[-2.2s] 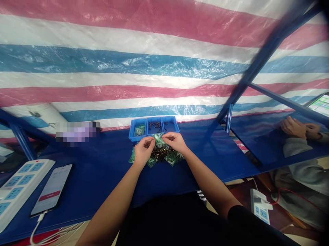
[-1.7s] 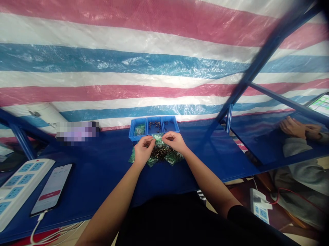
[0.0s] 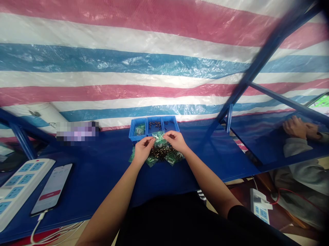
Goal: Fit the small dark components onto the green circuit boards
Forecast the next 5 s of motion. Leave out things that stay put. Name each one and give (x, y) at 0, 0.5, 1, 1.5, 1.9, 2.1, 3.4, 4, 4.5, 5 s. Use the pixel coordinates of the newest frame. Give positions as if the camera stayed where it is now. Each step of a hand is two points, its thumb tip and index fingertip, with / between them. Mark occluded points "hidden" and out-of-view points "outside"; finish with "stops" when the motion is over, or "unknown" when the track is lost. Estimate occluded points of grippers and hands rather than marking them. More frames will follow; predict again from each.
green circuit board in clear bag: (158, 137) (158, 138) (158, 138) (158, 138) (158, 139) (158, 140) (157, 136) (140, 127) stops
left hand: (154, 140)/(154, 139) (153, 140)/(153, 137) (155, 141)/(151, 133) (155, 141)/(154, 139) (155, 141)/(154, 140) (154, 141)/(154, 141) (154, 141)/(154, 138) (147, 140)/(137, 131) (144, 138)/(140, 132) (148, 139)/(149, 137)

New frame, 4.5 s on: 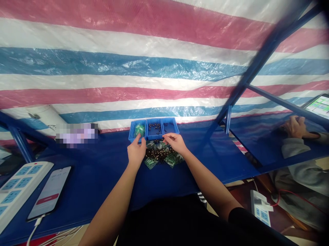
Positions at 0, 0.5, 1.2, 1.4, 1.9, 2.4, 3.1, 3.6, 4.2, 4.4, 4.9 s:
left hand: (144, 139)/(140, 134) (148, 141)/(149, 138) (155, 144)/(156, 142) (156, 145)/(158, 142) stops
right hand: (165, 137)/(163, 137) (165, 141)/(163, 140) (167, 148)/(161, 148) (167, 147)/(161, 145) (164, 146)/(162, 144) stops

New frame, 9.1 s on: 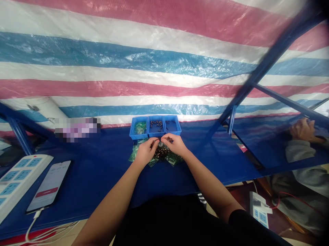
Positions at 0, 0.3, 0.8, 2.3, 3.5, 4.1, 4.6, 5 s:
right hand: (163, 140)/(162, 140) (163, 141)/(161, 139) (163, 141)/(162, 142) (162, 142)/(160, 140) (168, 135)/(167, 133) (173, 131)/(172, 127) (173, 138)/(172, 136) (172, 140)/(171, 139)

